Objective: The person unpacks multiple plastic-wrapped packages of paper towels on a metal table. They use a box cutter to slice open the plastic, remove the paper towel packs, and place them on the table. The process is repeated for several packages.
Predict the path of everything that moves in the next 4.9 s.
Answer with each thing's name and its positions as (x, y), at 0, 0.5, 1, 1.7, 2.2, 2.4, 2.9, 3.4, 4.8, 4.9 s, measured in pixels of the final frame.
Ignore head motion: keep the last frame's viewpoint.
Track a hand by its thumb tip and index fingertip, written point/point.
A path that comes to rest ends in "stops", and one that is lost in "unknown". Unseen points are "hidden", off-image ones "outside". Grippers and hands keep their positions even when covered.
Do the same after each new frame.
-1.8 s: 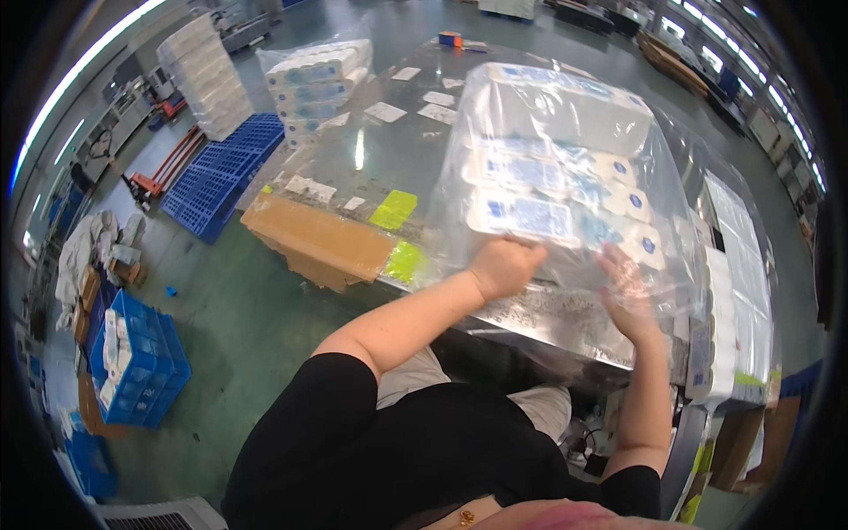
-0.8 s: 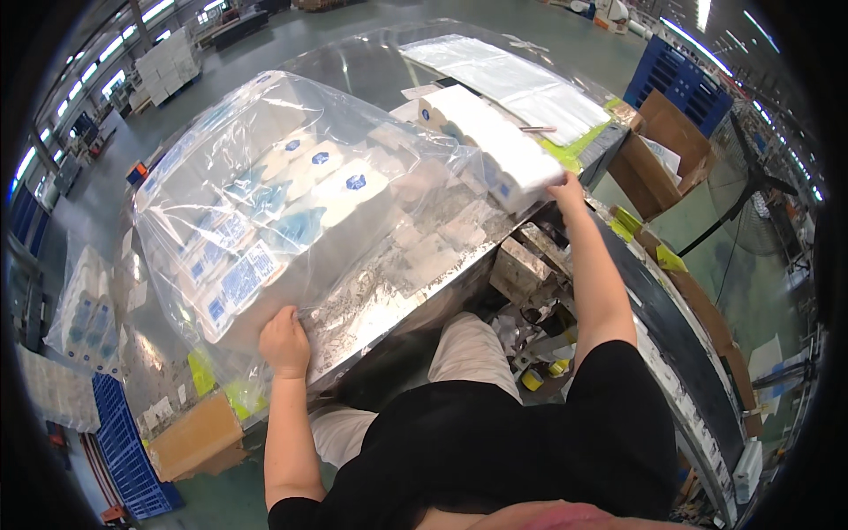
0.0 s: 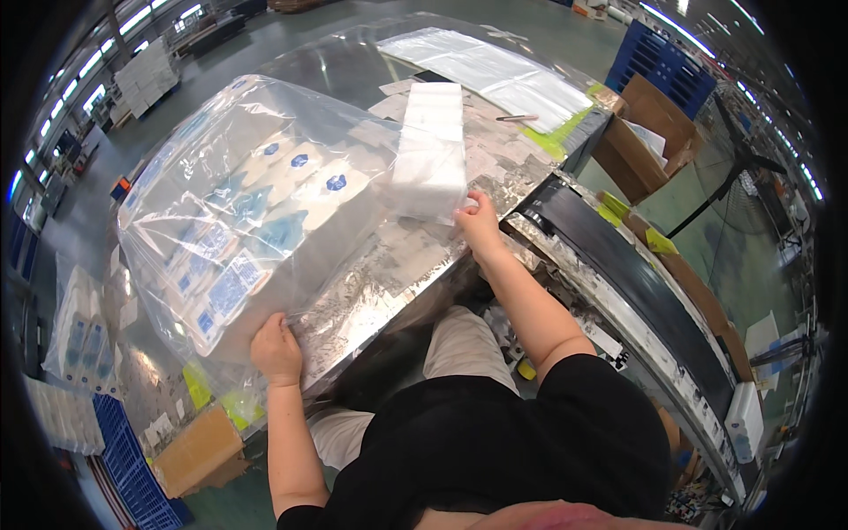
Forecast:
large clear plastic bag: (268, 223) (264, 225) (262, 224) (248, 229) (187, 274) (167, 291) (177, 272) (210, 237) (268, 217) (266, 218)
white and blue paper roll pack: (432, 148) (443, 227) (442, 235) (458, 274) (344, 393) (308, 398) (185, 224) (203, 160) hidden hidden
white and blue paper roll pack: (745, 421) (745, 421) (745, 421) (745, 421) (745, 421) (745, 421) (745, 421) (745, 421) (459, 137) (455, 140)
left hand: (282, 323)/(281, 315) (283, 327)/(282, 317) (280, 324)/(279, 316) (274, 328)/(275, 323) (164, 275)/(182, 257) (186, 343)/(194, 321) (247, 309)/(255, 290) (296, 322)/(299, 311) stops
right hand: (453, 212)/(463, 194) (497, 279)/(491, 273) (457, 268)/(455, 238) (477, 274)/(445, 271) (502, 276)/(470, 274) (459, 273)/(427, 269) (264, 277)/(259, 270) (214, 221)/(194, 203) (496, 177)/(510, 172) (487, 186)/(498, 179)

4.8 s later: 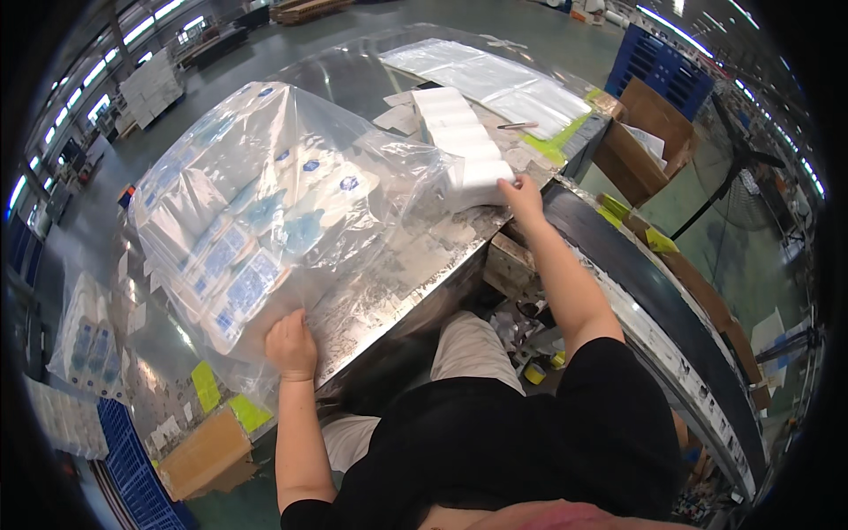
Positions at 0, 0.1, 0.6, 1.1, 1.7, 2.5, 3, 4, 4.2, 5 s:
large clear plastic bag: (278, 223) (277, 223) (276, 224) (275, 224) (273, 232) (276, 221) (265, 218) (265, 209) (247, 217) (229, 218)
white and blue paper roll pack: (461, 143) (457, 146) (443, 149) (432, 147) (422, 157) (460, 250) (465, 261) (314, 224) (206, 229) (112, 277)
left hand: (301, 321)/(303, 311) (301, 320)/(303, 310) (301, 321)/(301, 311) (299, 323)/(301, 313) (301, 322)/(303, 313) (303, 323)/(305, 312) (286, 320)/(290, 317) (207, 297)/(218, 273) (252, 312)/(262, 291) (311, 297)/(312, 290)
right hand: (499, 183)/(512, 178) (490, 192)/(501, 185) (469, 203)/(470, 201) (456, 213)/(454, 212) (444, 211)/(443, 215) (496, 271)/(490, 260) (508, 279)/(467, 278) (320, 261)/(301, 261) (296, 276)/(293, 265) (256, 226)/(231, 202)

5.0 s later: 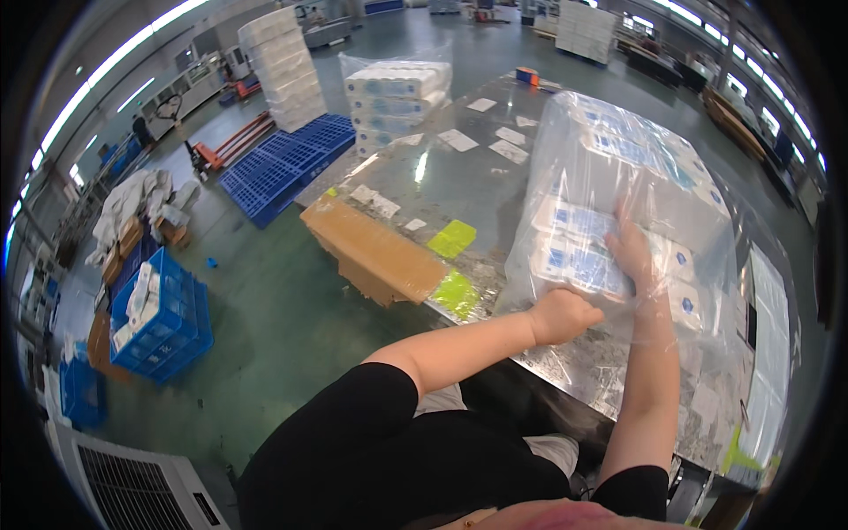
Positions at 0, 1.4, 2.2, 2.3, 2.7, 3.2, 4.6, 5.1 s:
large clear plastic bag: (623, 219) (629, 248) (629, 249) (629, 249) (627, 249) (628, 243) (679, 261) (657, 243)
white and blue paper roll pack: hidden (687, 523) (720, 415) (722, 403) (716, 386) (688, 403) (585, 414) (674, 280)
left hand: (589, 323)/(594, 321) (565, 305)/(578, 305) (564, 302)/(578, 303) (565, 303)/(579, 303) (564, 302)/(577, 302) (562, 304)/(575, 303) (604, 232)/(617, 225) (630, 268)/(645, 261)

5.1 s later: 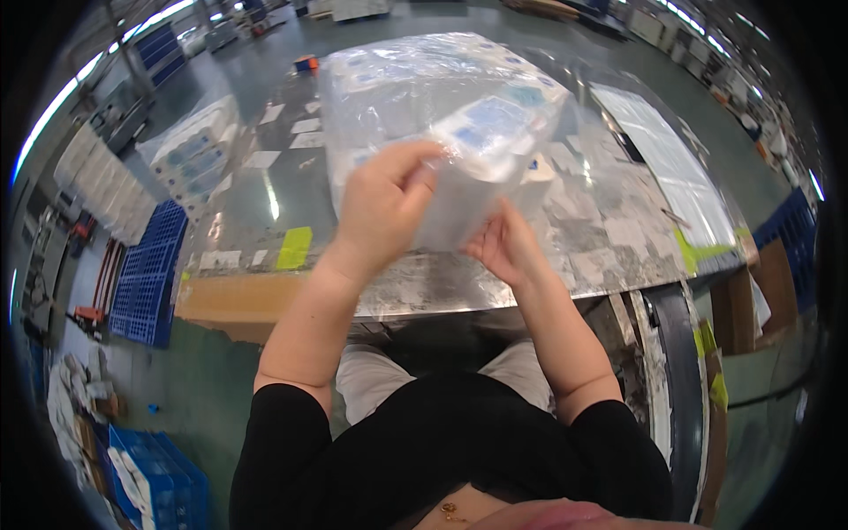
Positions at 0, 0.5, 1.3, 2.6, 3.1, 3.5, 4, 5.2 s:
large clear plastic bag: (437, 132) (429, 134) (436, 131) (435, 135) (446, 150) (450, 151) (446, 151) (442, 153)
white and blue paper roll pack: (490, 152) (440, 108) (445, 119) stops
white and blue paper roll pack: hidden hidden hidden hidden hidden (656, 234) (625, 217) (586, 283)
left hand: (424, 171)/(436, 155) (420, 226)/(436, 212) (424, 247)/(431, 239) (426, 248)/(429, 246) (418, 246)/(426, 241) stops
right hand: (492, 203)/(462, 201) (412, 157)/(409, 132) (508, 255)/(509, 232) (511, 253)/(512, 235) (510, 256)/(509, 243) (698, 266)/(709, 263) (637, 267)/(640, 264) (609, 334)/(595, 330)

